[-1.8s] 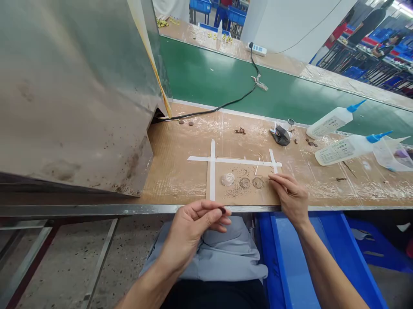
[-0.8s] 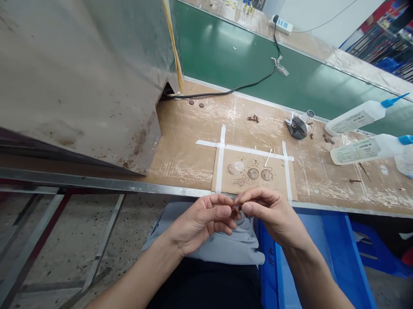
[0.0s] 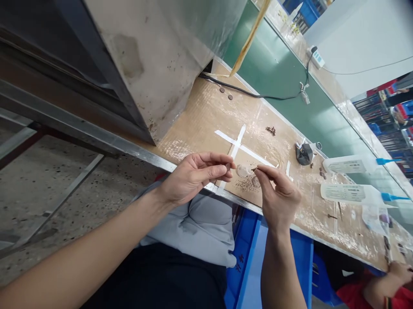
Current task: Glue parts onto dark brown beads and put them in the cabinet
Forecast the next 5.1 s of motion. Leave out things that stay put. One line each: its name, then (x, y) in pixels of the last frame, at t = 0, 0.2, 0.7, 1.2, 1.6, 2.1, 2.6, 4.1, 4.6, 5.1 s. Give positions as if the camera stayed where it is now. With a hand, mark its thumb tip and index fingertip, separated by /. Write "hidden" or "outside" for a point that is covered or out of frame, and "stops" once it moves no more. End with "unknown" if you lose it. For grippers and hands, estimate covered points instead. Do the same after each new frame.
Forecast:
small brown stem part: (254, 170) (253, 171) (250, 170) (257, 168) (252, 167) (257, 163) (277, 166) (237, 169) stops
right hand: (260, 171)/(258, 168) (259, 172)/(257, 169) (257, 172)/(255, 170) (264, 170)/(261, 167) (261, 168)/(256, 166) (262, 165)/(257, 162) (284, 170)/(285, 167) (246, 168)/(246, 164) (243, 169)/(244, 165) (243, 171)/(245, 166)

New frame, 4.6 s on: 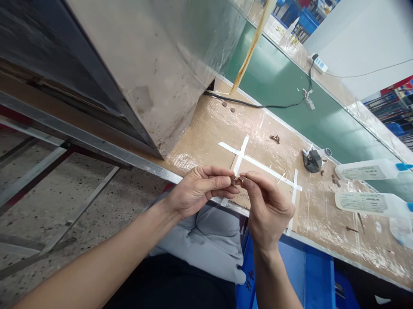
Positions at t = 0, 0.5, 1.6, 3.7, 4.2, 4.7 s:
dark brown oval bead: (233, 180) (235, 179) (316, 207) hidden hidden hidden
small brown stem part: (239, 180) (240, 180) (322, 209) hidden hidden hidden
right hand: (246, 181)/(247, 177) (247, 182)/(248, 179) (326, 213)/(320, 209) (295, 227)/(300, 227) unknown

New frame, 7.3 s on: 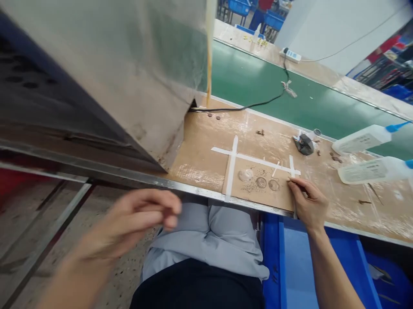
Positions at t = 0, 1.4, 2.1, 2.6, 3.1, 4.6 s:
small brown stem part: hidden (248, 174) (249, 170) (246, 169) (257, 166) (246, 177)
left hand: (176, 204)/(177, 203) (224, 180)/(225, 173) (223, 179)/(225, 173) stops
right hand: (293, 184)/(291, 181) (255, 173)/(250, 173) (255, 172)/(251, 170) (255, 169)/(248, 169) (266, 168)/(261, 165) (254, 180)/(251, 176)

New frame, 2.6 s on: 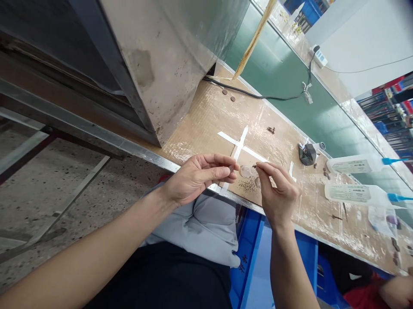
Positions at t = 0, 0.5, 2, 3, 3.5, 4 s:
small brown stem part: (255, 167) (270, 166) (260, 177) (254, 174) (251, 173) (247, 173)
right hand: (264, 169)/(257, 167) (278, 172)/(275, 168) (267, 182)/(269, 178) (261, 179)/(262, 175) (259, 177)/(259, 173) (255, 176)/(255, 172)

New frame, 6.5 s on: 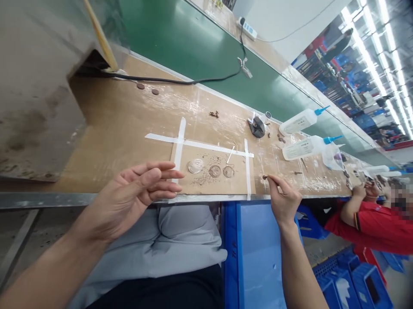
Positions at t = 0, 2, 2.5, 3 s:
right hand: (272, 178)/(268, 176) (270, 194)/(274, 194) (272, 191)/(274, 191) (307, 198)/(306, 194)

